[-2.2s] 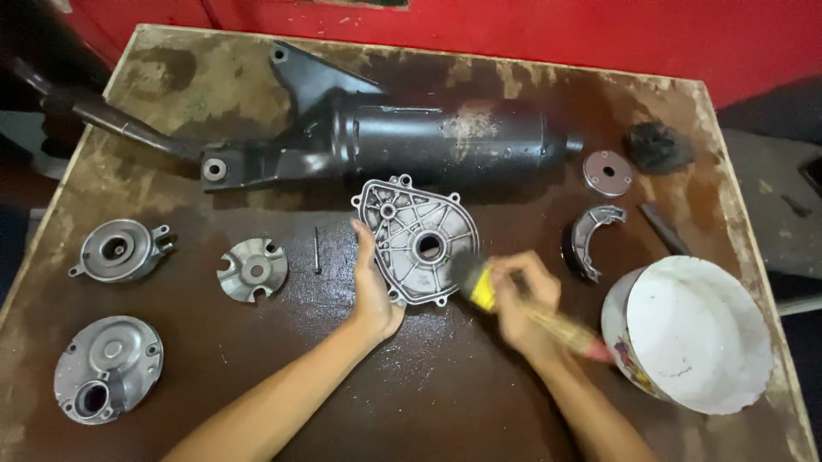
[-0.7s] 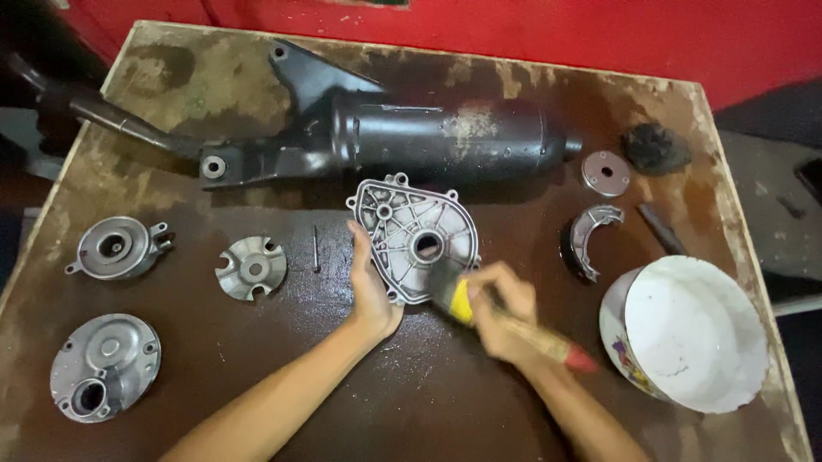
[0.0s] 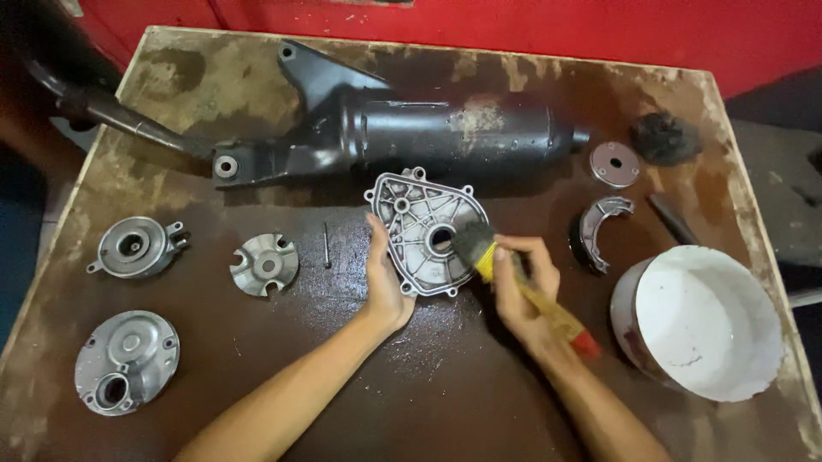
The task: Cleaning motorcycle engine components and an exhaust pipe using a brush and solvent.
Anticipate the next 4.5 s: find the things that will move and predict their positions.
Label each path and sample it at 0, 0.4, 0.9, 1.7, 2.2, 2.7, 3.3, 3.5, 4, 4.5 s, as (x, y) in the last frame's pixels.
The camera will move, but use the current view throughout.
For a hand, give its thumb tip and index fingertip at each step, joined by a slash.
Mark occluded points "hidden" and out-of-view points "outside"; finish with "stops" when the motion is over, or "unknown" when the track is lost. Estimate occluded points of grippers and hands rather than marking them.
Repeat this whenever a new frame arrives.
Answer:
silver ribbed engine cover with center hole: (429, 234) (435, 235) (439, 235) (431, 243) (445, 244) (443, 254) (441, 246) (439, 244) (431, 242) (431, 242)
paintbrush with yellow band and red tip: (528, 290) (496, 318) (495, 284) (487, 266) (518, 234) (479, 220) (519, 303) (522, 309) (533, 309) (532, 310)
left hand: (366, 219)/(410, 205) (375, 217)/(427, 211) (389, 219)/(433, 215) (387, 220)/(402, 213) (389, 217)/(437, 216) (397, 221)/(436, 217) (396, 224)/(429, 219) (385, 218)/(431, 212) (376, 221)/(414, 210) (372, 221)/(412, 210)
right hand: (498, 257)/(496, 252) (443, 296)/(439, 286) (456, 241)/(457, 225) (468, 209)/(465, 202) (474, 207)/(468, 195) (433, 193)/(435, 180) (483, 261)/(481, 248) (493, 267)/(484, 261) (493, 269)/(487, 266) (481, 284)/(476, 278)

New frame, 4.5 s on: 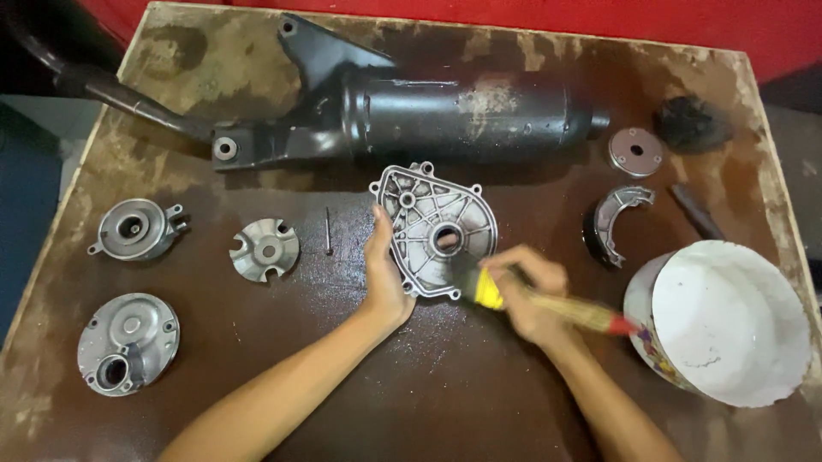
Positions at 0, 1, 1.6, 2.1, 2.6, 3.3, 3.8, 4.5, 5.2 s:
paintbrush with yellow band and red tip: (542, 303) (544, 300) (557, 282) (561, 284) (564, 282) (533, 305) (533, 306) (553, 287) (548, 297)
right hand: (488, 276)/(483, 269) (487, 274)/(484, 266) (520, 245)/(518, 239) (522, 250)/(516, 249) (519, 254)/(511, 254) (485, 277)/(483, 277) (498, 267)/(495, 258) (522, 247)/(520, 241) (485, 277)/(484, 271)

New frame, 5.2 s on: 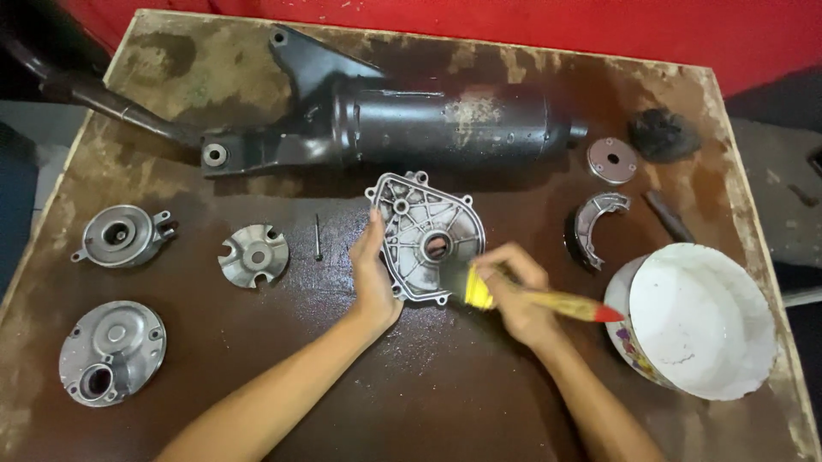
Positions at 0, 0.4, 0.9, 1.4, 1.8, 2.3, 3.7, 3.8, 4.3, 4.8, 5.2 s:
silver ribbed engine cover with center hole: (426, 237) (423, 237) (425, 238) (426, 238) (426, 239) (423, 238) (420, 264) (422, 257) (426, 255) (432, 264) (426, 260)
paintbrush with yellow band and red tip: (530, 298) (529, 297) (534, 288) (537, 284) (522, 310) (522, 306) (517, 311) (513, 301) (483, 317) (487, 302) (491, 286)
left hand: (373, 213)/(403, 207) (368, 211)/(400, 203) (370, 211)/(404, 202) (371, 209)/(402, 203) (371, 215)/(398, 209) (372, 214)/(387, 206) (418, 238)/(430, 206) (450, 250)/(458, 223) (424, 226)/(448, 195) (390, 204)/(463, 227) (396, 206)/(456, 202)
right hand: (471, 280)/(469, 273) (499, 255)/(496, 248) (499, 256)/(497, 249) (500, 256)/(493, 252) (485, 271)/(481, 264) (489, 264)/(483, 262) (478, 281)/(475, 272) (475, 272)/(472, 261) (438, 281)/(437, 254) (431, 254)/(429, 242) (425, 287)/(417, 269)

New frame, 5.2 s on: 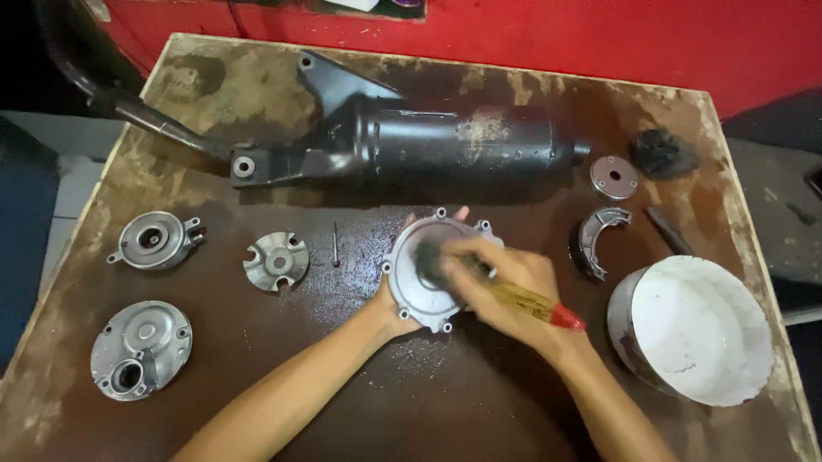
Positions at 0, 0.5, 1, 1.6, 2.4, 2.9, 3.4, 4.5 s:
paintbrush with yellow band and red tip: (500, 291) (510, 297) (519, 339) (756, 330) (535, 274) (548, 288) (536, 280) (484, 270)
left hand: (411, 215)/(467, 213) (409, 218)/(463, 210) (405, 218)/(464, 209) (406, 215)/(456, 206) (403, 221)/(458, 210) (401, 213)/(455, 201) (403, 220)/(451, 207) (412, 222)/(461, 213)
right hand: (438, 292)/(430, 275) (453, 296)/(445, 281) (473, 331)/(466, 309) (696, 321)/(693, 318) (473, 258)/(473, 245) (489, 274)/(487, 256) (478, 261)/(478, 245) (432, 248)/(428, 224)

